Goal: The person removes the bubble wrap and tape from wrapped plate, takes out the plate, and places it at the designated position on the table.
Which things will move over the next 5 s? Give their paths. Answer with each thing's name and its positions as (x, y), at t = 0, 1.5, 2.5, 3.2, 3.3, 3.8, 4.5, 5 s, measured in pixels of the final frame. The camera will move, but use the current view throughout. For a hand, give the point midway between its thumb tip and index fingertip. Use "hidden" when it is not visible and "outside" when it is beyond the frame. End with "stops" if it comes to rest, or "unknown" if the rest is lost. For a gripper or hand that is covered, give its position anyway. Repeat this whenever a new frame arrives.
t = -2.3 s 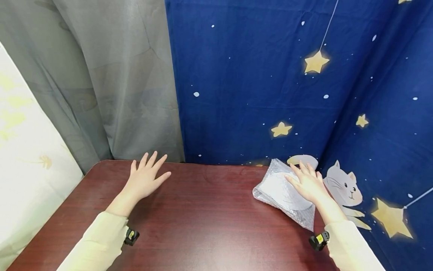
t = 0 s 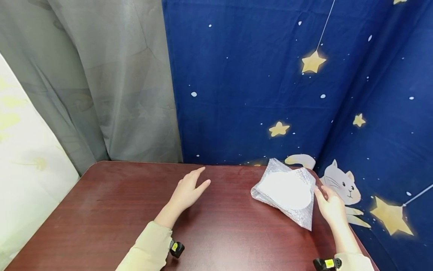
left hand: (203, 174) (236, 181) (249, 185) (257, 187) stops
right hand: (318, 189) (316, 194) (314, 190) (308, 195) stops

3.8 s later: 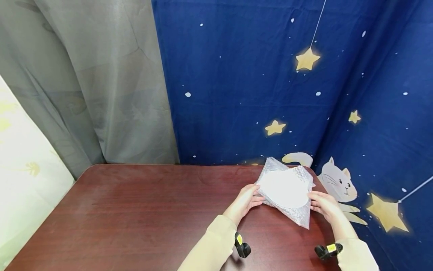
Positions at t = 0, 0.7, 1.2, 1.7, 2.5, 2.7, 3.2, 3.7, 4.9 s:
white plate with dark rim: (283, 189) (284, 189) (284, 188) (283, 188) (279, 189) (278, 189) (274, 188) (267, 188) (244, 193)
bubble wrap sheet: (284, 191) (284, 191) (284, 190) (283, 191) (280, 192) (278, 192) (274, 191) (267, 191) (244, 196)
left hand: (255, 187) (256, 187) (256, 187) (256, 188) (252, 188) (251, 187) (247, 187) (241, 188) (216, 193)
right hand: (304, 195) (304, 195) (304, 195) (304, 194) (302, 195) (301, 196) (297, 195) (291, 195) (266, 198)

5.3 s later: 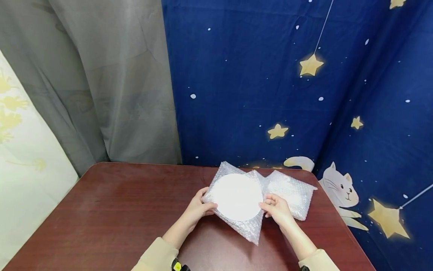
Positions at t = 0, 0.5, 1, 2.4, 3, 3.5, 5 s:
white plate with dark rim: (237, 196) (229, 199) (222, 201) (219, 199) stops
bubble wrap sheet: (237, 200) (229, 202) (222, 204) (219, 202) stops
left hand: (209, 196) (202, 201) (196, 203) (193, 201) stops
right hand: (258, 201) (249, 203) (241, 204) (236, 203) (239, 203) (232, 192) (206, 188)

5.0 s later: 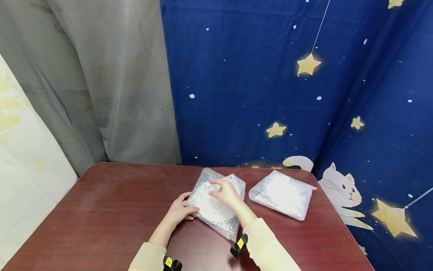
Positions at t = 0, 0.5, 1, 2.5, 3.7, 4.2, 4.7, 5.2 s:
right hand: (205, 188) (204, 190) (203, 192) (205, 192) (205, 192) (207, 194) (212, 195) (221, 198)

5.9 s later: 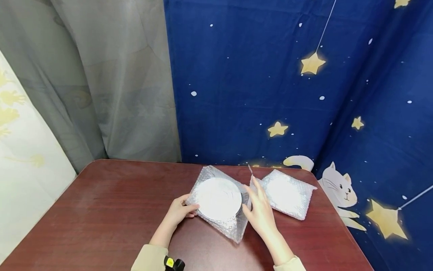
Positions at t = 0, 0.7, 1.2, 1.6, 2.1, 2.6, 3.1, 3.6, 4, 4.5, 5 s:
bubble wrap sheet: (221, 203) (228, 205) (230, 206) (229, 206) (229, 206) (227, 207) (226, 207) (223, 208) (220, 207) stops
left hand: (193, 201) (192, 202) (190, 203) (183, 197) (180, 197) (175, 199) (177, 208) (173, 211) (170, 206) (164, 205) (161, 201)
right hand: (241, 196) (257, 201) (262, 204) (263, 209) (263, 215) (256, 218) (255, 218) (254, 219) (253, 219) (253, 217) (254, 209)

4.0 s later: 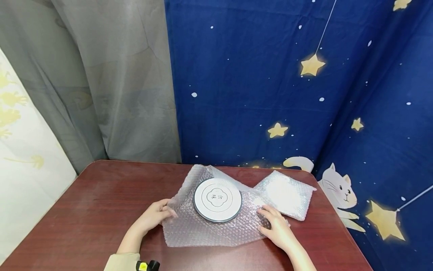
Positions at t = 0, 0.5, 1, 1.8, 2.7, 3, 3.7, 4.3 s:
left hand: (170, 207) (164, 205) (161, 202) (162, 197) (161, 205) (162, 208) (165, 213) (179, 196)
right hand: (254, 219) (253, 218) (254, 210) (254, 210) (250, 210) (248, 213) (245, 220) (245, 221)

